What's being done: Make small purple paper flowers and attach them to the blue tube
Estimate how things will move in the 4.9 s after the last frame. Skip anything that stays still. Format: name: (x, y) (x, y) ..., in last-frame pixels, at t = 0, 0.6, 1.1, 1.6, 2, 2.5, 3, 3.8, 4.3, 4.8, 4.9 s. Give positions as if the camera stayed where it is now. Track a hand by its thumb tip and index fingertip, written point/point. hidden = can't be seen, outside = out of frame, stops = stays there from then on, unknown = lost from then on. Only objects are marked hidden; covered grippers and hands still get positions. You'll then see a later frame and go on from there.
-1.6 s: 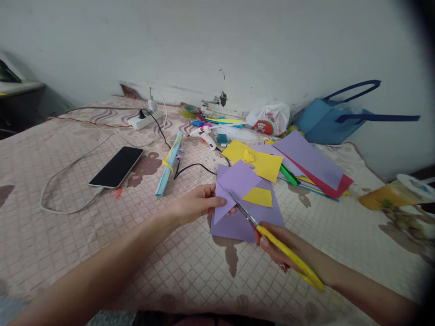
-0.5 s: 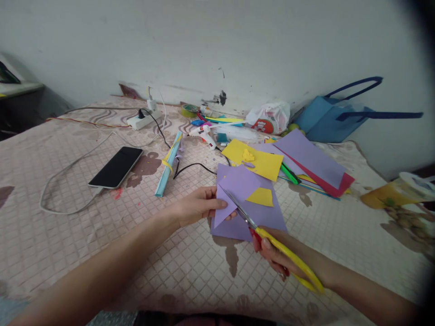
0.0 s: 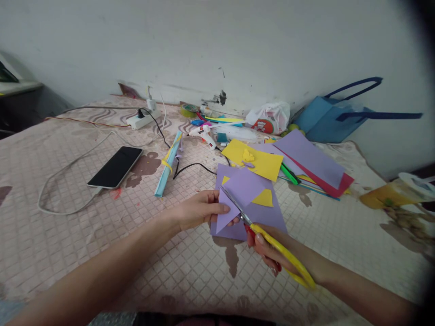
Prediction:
scissors with yellow and red handles: (265, 239) (262, 238) (262, 236) (261, 234) (260, 234) (260, 233) (284, 202) (305, 207) stops
small folded purple paper square: (226, 210) (225, 210) (225, 209) (223, 209) (223, 209) (223, 208) (215, 197) (224, 203) (227, 204) (228, 196) (228, 195)
purple paper offcut: (245, 186) (242, 188) (241, 187) (239, 187) (239, 187) (240, 186) (234, 190) (237, 182) stops
left hand: (233, 211)/(237, 211) (233, 210)/(236, 208) (232, 210)/(236, 209) (229, 209)/(234, 207) (229, 210)/(235, 207) (229, 209)/(235, 207) (222, 197)/(221, 196) (230, 203)/(224, 205) (226, 190)/(220, 198) (232, 211)/(224, 209) (231, 209)/(224, 207)
right hand: (248, 236)/(252, 247) (241, 240)/(253, 247) (243, 235)/(254, 245) (243, 235)/(254, 244) (241, 237)/(255, 243) (240, 235)/(253, 240) (276, 206)/(283, 201) (232, 204)/(232, 206) (234, 202)/(241, 211) (236, 202)/(240, 208) (236, 200)/(240, 207)

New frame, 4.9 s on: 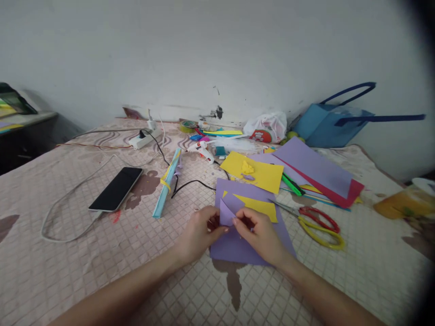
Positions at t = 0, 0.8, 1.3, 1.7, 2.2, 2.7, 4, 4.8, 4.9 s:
small folded purple paper square: (226, 215) (235, 212) (229, 214) (232, 220) (231, 212) (236, 216) (231, 212) stops
left hand: (230, 230)/(223, 227) (232, 224)/(229, 212) (226, 220)/(223, 197) (225, 228)/(235, 213) (217, 219)/(228, 210) (228, 228)/(232, 218) (228, 216)/(219, 213) (227, 215)/(223, 211) (227, 216)/(223, 212)
right hand: (234, 220)/(239, 228) (238, 216)/(245, 223) (240, 216)/(237, 214) (244, 213)/(238, 213) (247, 215)/(235, 207) (240, 223)/(241, 214) (236, 215)/(243, 210) (234, 216)/(237, 208) (234, 216)/(238, 209)

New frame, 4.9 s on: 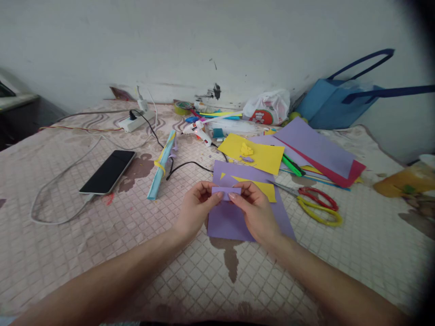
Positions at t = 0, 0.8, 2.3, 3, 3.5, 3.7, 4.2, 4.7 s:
left hand: (224, 194)/(219, 191) (224, 194)/(219, 192) (225, 197)/(217, 188) (224, 196)/(217, 187) (224, 195)/(217, 187) (227, 198)/(220, 190) (227, 197)/(221, 190) (230, 202)/(227, 206)
right hand: (231, 194)/(235, 188) (231, 195)/(235, 189) (226, 198)/(228, 195) (231, 195)/(236, 205) (227, 201)/(229, 206) (225, 203)/(225, 204) (229, 199)/(233, 206) (231, 197)/(234, 204)

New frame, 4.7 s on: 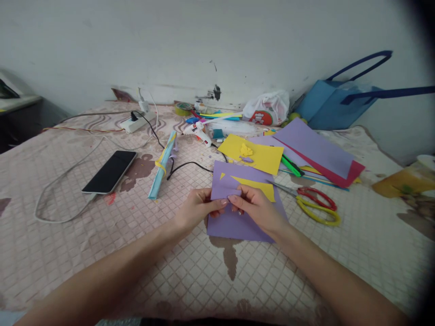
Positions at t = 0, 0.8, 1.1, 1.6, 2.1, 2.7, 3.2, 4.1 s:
small folded purple paper square: (225, 194) (225, 188) (225, 192) (226, 207) (226, 201) (225, 204) (223, 205) (228, 200)
left hand: (229, 201)/(227, 205) (222, 192)/(220, 201) (210, 174)/(225, 199) (227, 204)/(222, 205) (228, 197)/(220, 204) (226, 196)/(219, 203) (227, 198)/(223, 192) (228, 199)/(226, 196)

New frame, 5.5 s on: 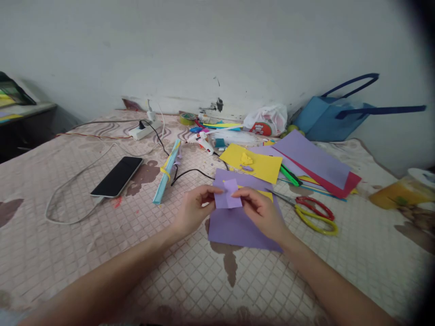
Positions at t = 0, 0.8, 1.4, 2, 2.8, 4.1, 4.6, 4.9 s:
left hand: (217, 203)/(222, 195) (220, 206)/(225, 201) (227, 204)/(225, 200) (224, 210)/(224, 208) (229, 204)/(224, 199) (231, 205)/(223, 202) stops
right hand: (243, 203)/(233, 197) (240, 205)/(234, 200) (234, 201)/(237, 204) (239, 209)/(241, 208) (235, 202)/(237, 197) (232, 201)/(236, 203) (229, 205)/(231, 209) (228, 205)/(231, 213)

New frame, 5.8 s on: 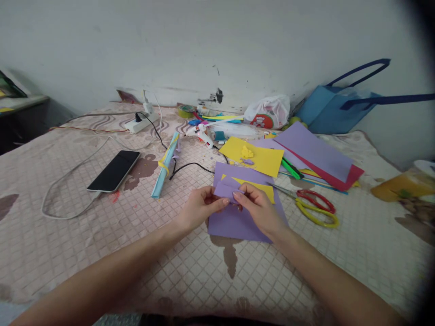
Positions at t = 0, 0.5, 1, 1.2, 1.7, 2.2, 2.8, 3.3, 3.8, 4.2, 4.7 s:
small folded purple paper square: (226, 192) (226, 193) (229, 191) (228, 192) (225, 195) (228, 194) (225, 203) (228, 196) (227, 191) stops
left hand: (231, 201)/(227, 199) (228, 198)/(221, 203) (223, 191)/(220, 199) (223, 191)/(220, 199) (227, 198)/(219, 203) (212, 178)/(219, 198) (226, 194)/(216, 204) (219, 186)/(223, 189) (221, 195)/(220, 199) (221, 184)/(224, 198) (222, 183)/(227, 194)
right hand: (235, 193)/(239, 202) (234, 194)/(239, 203) (237, 192)/(241, 201) (236, 192)/(241, 201) (233, 195)/(239, 205) (233, 195)/(241, 204) (231, 198)/(234, 207) (237, 197)/(237, 191) (243, 187)/(236, 190) (241, 184)/(239, 185) (243, 188)/(239, 186)

